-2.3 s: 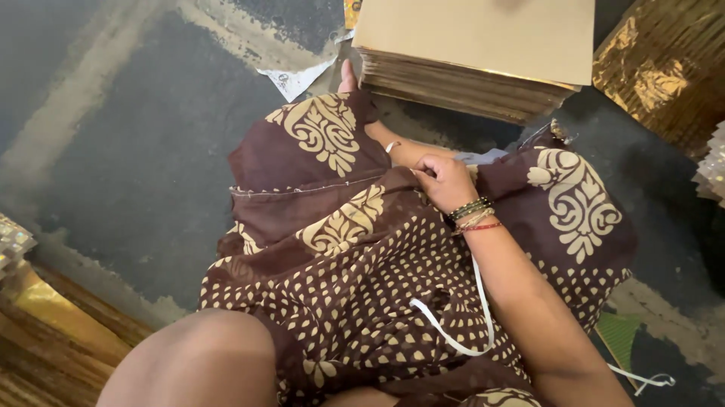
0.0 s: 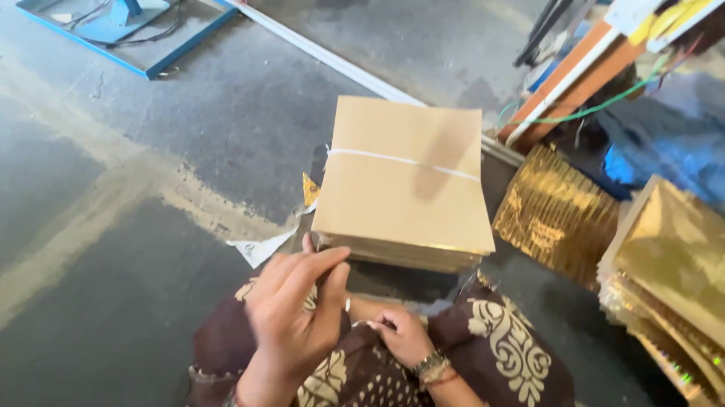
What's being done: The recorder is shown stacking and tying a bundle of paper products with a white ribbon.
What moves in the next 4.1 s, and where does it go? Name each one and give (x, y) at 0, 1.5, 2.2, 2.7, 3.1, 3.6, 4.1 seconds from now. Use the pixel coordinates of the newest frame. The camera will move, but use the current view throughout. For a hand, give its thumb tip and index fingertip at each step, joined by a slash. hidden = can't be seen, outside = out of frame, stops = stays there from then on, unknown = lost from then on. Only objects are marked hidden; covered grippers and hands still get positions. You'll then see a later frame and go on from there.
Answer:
loose white ribbon: hidden (383, 291) (402, 291) (468, 305) (476, 320) (497, 369) (493, 386)
left hand: (343, 256)/(343, 244) (375, 284)/(370, 282) (356, 260)/(354, 261) (304, 230)/(314, 244) (301, 237)/(312, 250) (269, 260)/(256, 260) (297, 293)/(274, 297)
right hand: (373, 325)/(379, 326) (396, 303)/(397, 304) (423, 301)/(424, 299) (483, 313)/(483, 312) (493, 330)/(491, 333) (514, 381)/(512, 381) (509, 399)/(506, 395)

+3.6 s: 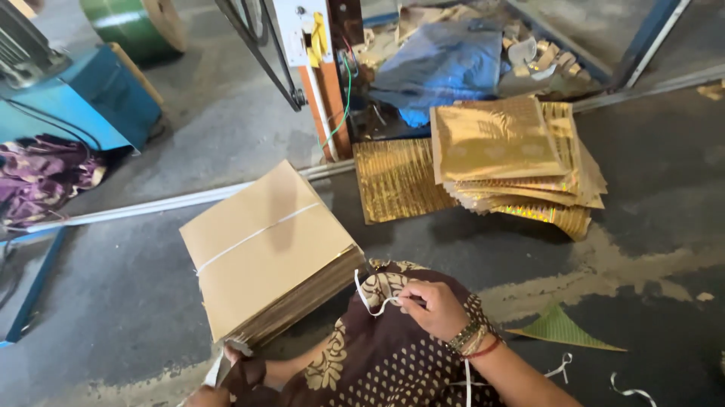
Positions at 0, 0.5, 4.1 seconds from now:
loose white ribbon: (386, 302) (389, 315) (357, 300)
left hand: (223, 369)/(213, 379) (232, 374)/(222, 393) (300, 227)/(297, 217)
right hand: (400, 300)/(402, 301) (403, 314)/(402, 314) (338, 246)/(332, 252)

